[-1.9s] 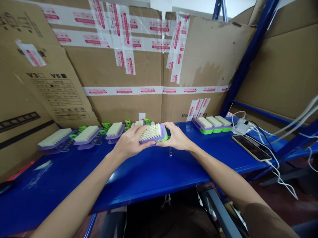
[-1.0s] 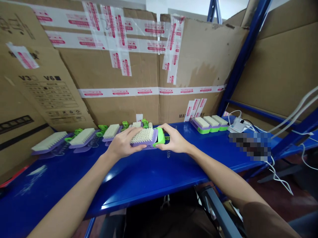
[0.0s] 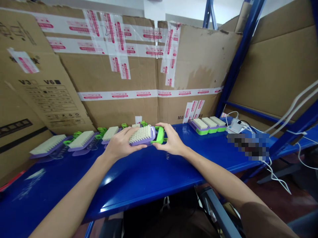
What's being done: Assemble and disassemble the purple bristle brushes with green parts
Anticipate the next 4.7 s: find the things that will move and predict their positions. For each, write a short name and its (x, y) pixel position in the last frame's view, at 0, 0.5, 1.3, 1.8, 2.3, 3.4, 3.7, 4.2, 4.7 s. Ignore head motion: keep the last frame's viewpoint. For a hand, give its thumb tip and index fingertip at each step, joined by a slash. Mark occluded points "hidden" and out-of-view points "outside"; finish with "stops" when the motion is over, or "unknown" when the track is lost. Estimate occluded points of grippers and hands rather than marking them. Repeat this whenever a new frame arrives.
purple bristle brush body: (142, 136) (135, 127) (134, 127) (137, 127) (139, 129) (145, 131) (147, 130) (150, 126) (163, 122)
green U-shaped handle: (160, 136) (162, 134) (156, 155) stops
left hand: (145, 144)/(139, 128) (142, 136)/(130, 119) (138, 133)/(129, 119) (141, 135)/(134, 119) (144, 137)/(137, 120) (142, 137)/(148, 126) (143, 138)/(152, 132) (145, 134)/(129, 117) (142, 133)/(143, 125)
right hand: (153, 143)/(156, 125) (157, 138)/(161, 127) (161, 133)/(163, 126) (167, 132)/(167, 132) (164, 133)/(167, 137) (164, 132)/(158, 125) (150, 144)/(155, 126) (160, 134)/(163, 123) (166, 126)/(170, 123)

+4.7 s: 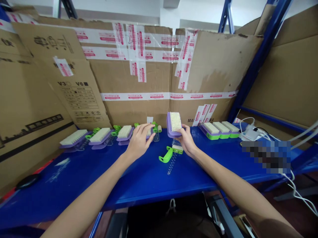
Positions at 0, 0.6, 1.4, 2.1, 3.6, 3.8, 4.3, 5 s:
purple bristle brush body: (174, 124) (165, 131) (157, 126) (174, 129) (167, 131) stops
green U-shaped handle: (166, 156) (166, 156) (166, 156) (166, 156) (166, 156) (166, 156) (164, 161) (178, 121)
left hand: (154, 134)/(156, 126) (165, 148)/(153, 121) (162, 142)/(149, 120) (154, 134)/(145, 119) (155, 135)/(155, 136) (155, 137)/(155, 138) (153, 133)/(152, 133) (150, 132)/(149, 129)
right hand: (177, 129)/(181, 125) (174, 133)/(170, 132) (155, 133)/(160, 118) (167, 126)/(176, 121) (174, 140)/(176, 136) (172, 143)/(173, 139) (157, 163)/(162, 156) (179, 125)/(179, 125)

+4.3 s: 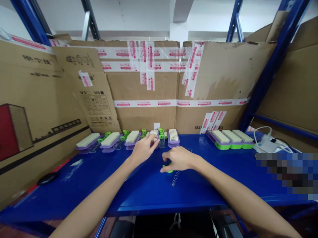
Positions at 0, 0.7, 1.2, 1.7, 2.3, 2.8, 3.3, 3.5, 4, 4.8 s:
green U-shaped handle: (169, 169) (184, 128) (180, 134) stops
right hand: (162, 170)/(167, 164) (185, 132)/(185, 131) (184, 138)/(182, 137) (185, 134)/(183, 133) (180, 160)/(176, 160) (185, 155)/(180, 154) (185, 158)/(176, 154) (185, 157)/(176, 154) (187, 151)/(186, 147) (194, 145)/(194, 147)

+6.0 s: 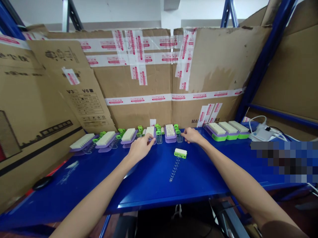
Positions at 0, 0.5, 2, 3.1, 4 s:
small white bristle block: (180, 151) (180, 151) (185, 126) (183, 129) (181, 129)
left hand: (154, 139)/(153, 140) (154, 139)/(152, 140) (160, 146)/(163, 144) (166, 148)/(169, 142) (170, 157)/(163, 159)
right hand: (181, 135)/(183, 139) (179, 149)/(184, 147) (182, 127)/(182, 129) (182, 128)/(185, 130) (184, 129)/(184, 127)

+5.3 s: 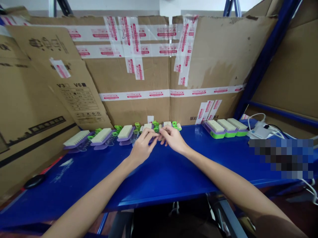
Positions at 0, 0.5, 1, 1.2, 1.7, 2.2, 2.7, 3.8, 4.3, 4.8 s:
metal spring with green plate: (159, 135) (158, 129) (163, 123) (171, 116) (175, 124) stops
left hand: (157, 137)/(159, 136) (154, 135)/(155, 131) (157, 138)/(159, 129) (156, 137)/(158, 128) (156, 137)/(158, 130) (158, 138)/(159, 132) (158, 138)/(159, 132) (158, 139)/(160, 132) (161, 143)/(163, 137) (161, 144)/(164, 138)
right hand: (157, 128)/(160, 134) (153, 136)/(156, 130) (159, 134)/(160, 127) (168, 128)/(168, 121) (177, 132)/(175, 127) (176, 132)/(174, 128) (176, 132)/(175, 129) (178, 129)/(176, 125) (171, 140)/(172, 126) (176, 140)/(174, 125)

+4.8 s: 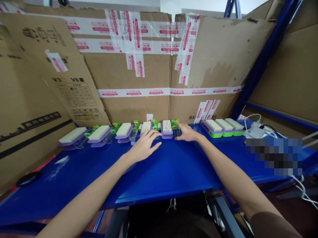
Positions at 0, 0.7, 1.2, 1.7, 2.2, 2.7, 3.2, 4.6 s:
right hand: (175, 139)/(173, 124) (172, 136)/(171, 124) (171, 132)/(171, 125) (177, 138)/(177, 126) (176, 138)/(177, 130) (176, 139)/(176, 130) (176, 139)/(176, 130) (201, 123)/(203, 121)

